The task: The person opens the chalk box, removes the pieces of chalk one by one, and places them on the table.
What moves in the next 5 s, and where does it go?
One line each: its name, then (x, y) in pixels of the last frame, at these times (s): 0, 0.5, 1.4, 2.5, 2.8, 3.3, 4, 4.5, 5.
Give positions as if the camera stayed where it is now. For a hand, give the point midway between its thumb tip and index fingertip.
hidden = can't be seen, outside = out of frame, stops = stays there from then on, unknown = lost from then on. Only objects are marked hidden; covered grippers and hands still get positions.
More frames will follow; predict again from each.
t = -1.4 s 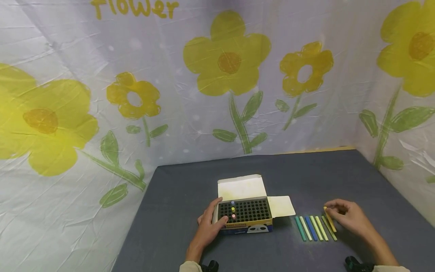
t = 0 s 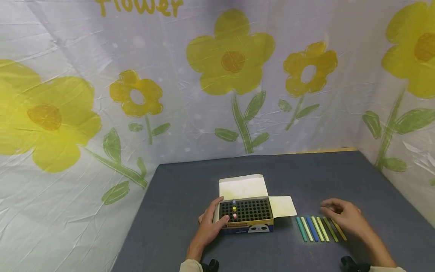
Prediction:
pink chalk stick: (235, 216) (235, 216) (235, 216) (235, 216) (235, 216) (235, 216) (233, 213) (235, 209) (252, 205)
right hand: (315, 207) (294, 196) (256, 201) (231, 214) (230, 216) (229, 216) (227, 213) (229, 202) (246, 193)

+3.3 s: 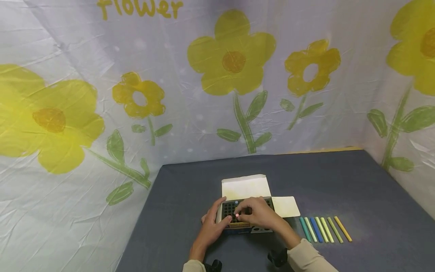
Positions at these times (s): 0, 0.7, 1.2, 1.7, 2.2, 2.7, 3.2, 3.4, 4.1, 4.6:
pink chalk stick: (237, 216) (235, 214) (237, 210) (254, 205) (278, 202) (308, 206) (334, 211) (342, 217) (351, 228) (350, 227)
right hand: (231, 216) (230, 214) (232, 202) (248, 193) (274, 191) (302, 195) (324, 199) (330, 204) (334, 215) (327, 205)

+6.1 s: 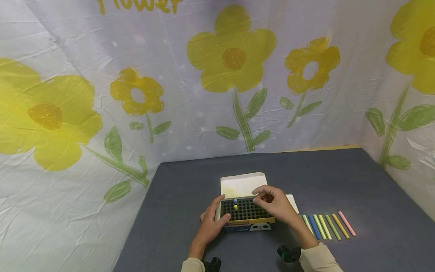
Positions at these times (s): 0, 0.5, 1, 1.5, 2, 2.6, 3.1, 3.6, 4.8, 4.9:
bright yellow chalk stick: (236, 207) (236, 207) (236, 207) (236, 206) (235, 205) (236, 202) (244, 200) (266, 200) (326, 208) (333, 209)
right hand: (249, 197) (237, 203) (232, 207) (232, 207) (230, 205) (231, 197) (242, 190) (262, 188) (321, 197) (326, 197)

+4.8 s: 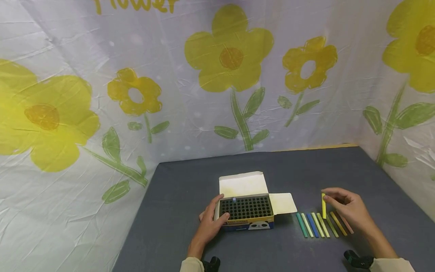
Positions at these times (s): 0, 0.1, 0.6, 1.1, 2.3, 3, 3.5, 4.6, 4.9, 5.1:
bright yellow chalk stick: (324, 206) (330, 207) (350, 217) (351, 221) hidden (349, 220) stops
right hand: (319, 195) (324, 195) (338, 204) (335, 208) (307, 195) (262, 194) (240, 197) (230, 200) stops

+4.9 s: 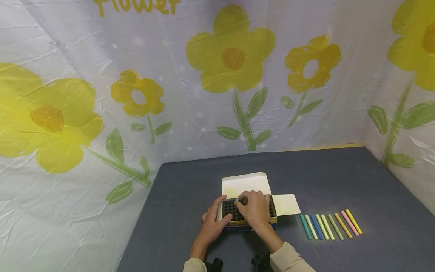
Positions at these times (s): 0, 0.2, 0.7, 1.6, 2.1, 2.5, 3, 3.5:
light blue chalk stick: (237, 200) (236, 200) (235, 198) (239, 196) (258, 195) (276, 194) (302, 197) (343, 201)
right hand: (233, 201) (232, 200) (230, 198) (236, 189) (254, 186) (272, 184) (295, 186) (333, 190)

